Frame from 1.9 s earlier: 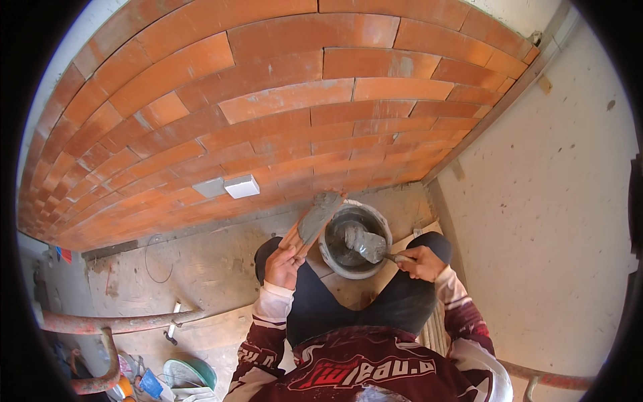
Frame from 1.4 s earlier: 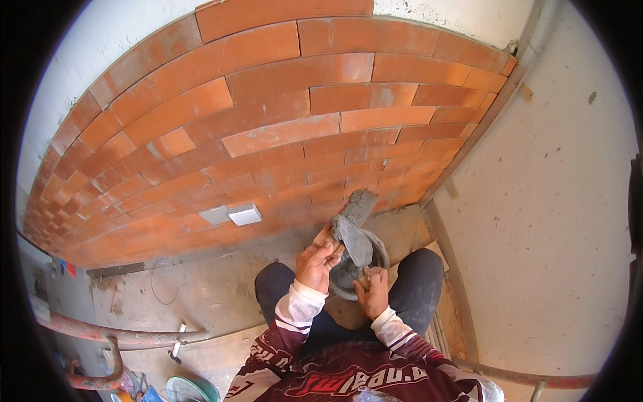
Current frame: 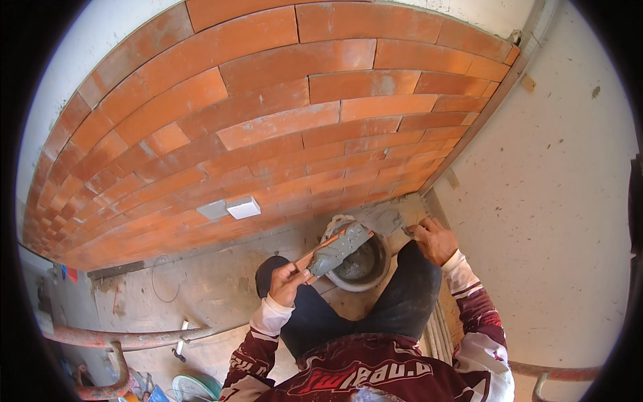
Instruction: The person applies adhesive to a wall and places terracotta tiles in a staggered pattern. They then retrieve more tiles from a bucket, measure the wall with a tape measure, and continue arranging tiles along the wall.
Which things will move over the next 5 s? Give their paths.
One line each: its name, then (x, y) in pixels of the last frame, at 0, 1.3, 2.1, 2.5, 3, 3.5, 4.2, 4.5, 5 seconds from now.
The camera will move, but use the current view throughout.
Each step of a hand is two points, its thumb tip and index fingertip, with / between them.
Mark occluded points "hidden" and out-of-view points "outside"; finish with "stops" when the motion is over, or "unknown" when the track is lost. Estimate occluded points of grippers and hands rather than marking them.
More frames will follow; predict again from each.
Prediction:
terracotta tile: (335, 251) (329, 229) (325, 233) (322, 226) (353, 213) (441, 144) (479, 34) (471, 25) (431, 5)
wooden-handled trowel: (396, 224) (376, 267) (379, 223) (369, 279) (372, 271) stops
left hand: (305, 274)/(310, 263) (301, 253)/(305, 244) (294, 264)/(298, 246) (295, 260)/(298, 244) (294, 236)/(299, 230) (350, 126)/(366, 138) outside/(394, 1) outside outside
right hand: (421, 240)/(413, 229) (390, 293)/(385, 286) (385, 260)/(384, 249) (385, 291)/(379, 300) (393, 211)/(411, 186) (486, 150)/(493, 140) (526, 73)/(539, 72) (517, 63)/(525, 59) (483, 29)/(482, 24)

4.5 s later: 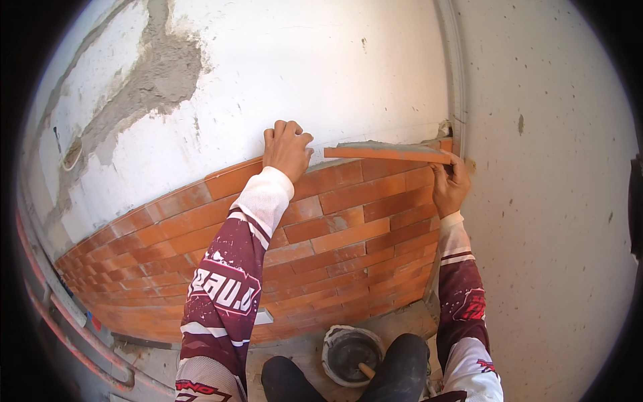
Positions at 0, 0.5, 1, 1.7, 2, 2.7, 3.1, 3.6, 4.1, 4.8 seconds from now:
terracotta tile: (387, 152) (360, 146) (354, 146) (352, 146) stops
right hand: (434, 161)/(442, 152) (403, 146)/(407, 138) (397, 138)/(402, 137) stops

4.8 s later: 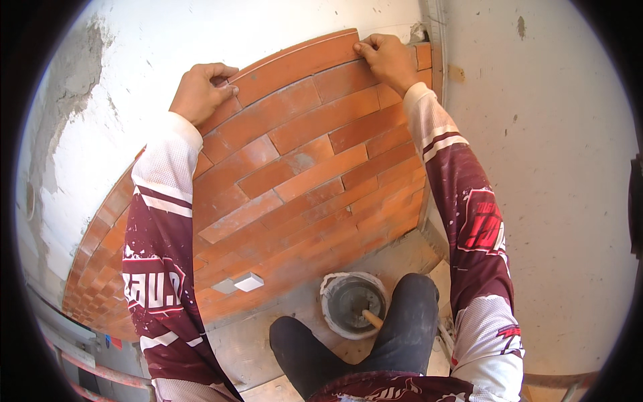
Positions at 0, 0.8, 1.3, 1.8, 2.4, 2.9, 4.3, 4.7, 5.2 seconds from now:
left hand: (234, 88)/(234, 72) (239, 89)/(238, 73) (238, 87)/(235, 70) (238, 84)/(238, 73) (241, 88)/(239, 74) (239, 89)/(238, 75) (238, 83)/(228, 66) (273, 105)/(269, 84) (328, 239)/(323, 239)
right hand: (357, 45)/(364, 49) (362, 46)/(365, 48) (359, 42)/(364, 44) (358, 40)/(364, 46) (359, 40)/(366, 48) (359, 43)/(363, 46) (377, 48)/(378, 46) (384, 50)/(386, 47) (391, 75)/(394, 69)

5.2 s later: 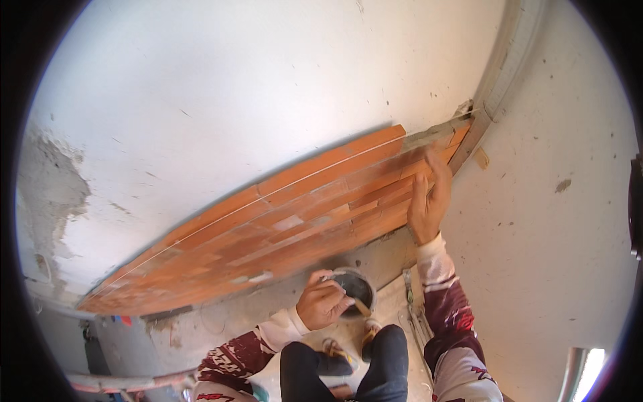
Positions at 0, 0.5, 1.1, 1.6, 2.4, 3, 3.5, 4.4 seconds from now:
terracotta tile: (332, 164) (332, 164) (332, 164) (320, 170) (356, 177) (350, 174) (343, 171) (337, 165)
left hand: (345, 302)/(341, 302) outside/(294, 388) (257, 287)/(257, 272) (256, 208)/(266, 193) (279, 203)/(283, 199) (279, 203)/(283, 200) (277, 204)/(277, 197) (275, 206)/(273, 194)
right hand: (420, 175)/(425, 160) (397, 381)/(391, 391) (408, 299)/(411, 299) (413, 199)/(423, 188) (407, 168)/(413, 162) (404, 167)/(411, 164) (398, 166)/(405, 165) (392, 164)/(403, 161)

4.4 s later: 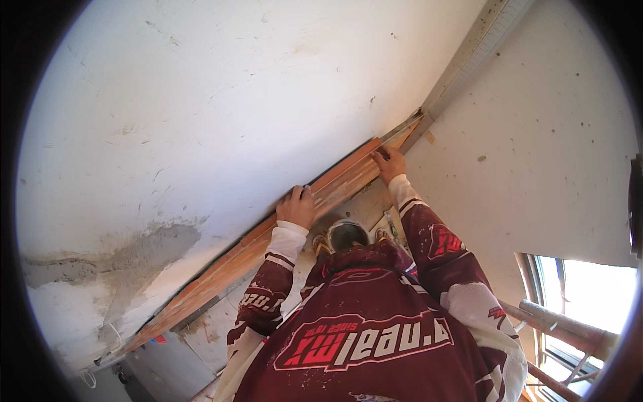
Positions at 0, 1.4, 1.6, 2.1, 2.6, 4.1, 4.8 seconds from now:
left hand: (311, 196)/(307, 188) (309, 194)/(306, 190) (309, 195)/(306, 189) (303, 196)/(301, 188) (298, 199)/(296, 190) (300, 196)/(297, 187) (302, 202)/(301, 192)
right hand: (373, 153)/(378, 148) (379, 153)/(379, 147) (389, 154)/(387, 147) (385, 204)/(386, 200) (393, 243)/(394, 240) (402, 246)/(403, 246) (398, 252)/(401, 249)

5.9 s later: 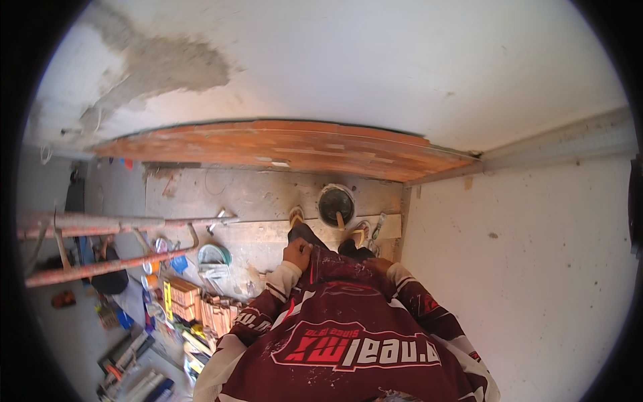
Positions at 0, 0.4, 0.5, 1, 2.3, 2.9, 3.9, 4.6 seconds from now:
left hand: (311, 245)/(308, 246) (293, 263)/(289, 264) (284, 271)/(279, 274) (269, 292)/(270, 295) (213, 386)/(221, 379) (169, 392)/(171, 397) outside (222, 391)/(231, 389)
right hand: (363, 264)/(364, 259) (358, 261)/(360, 263) (356, 260)/(356, 266) (337, 270)/(345, 271) (352, 273)/(363, 273) (348, 272)/(356, 271) (346, 274)/(354, 272) (342, 283)/(349, 279)

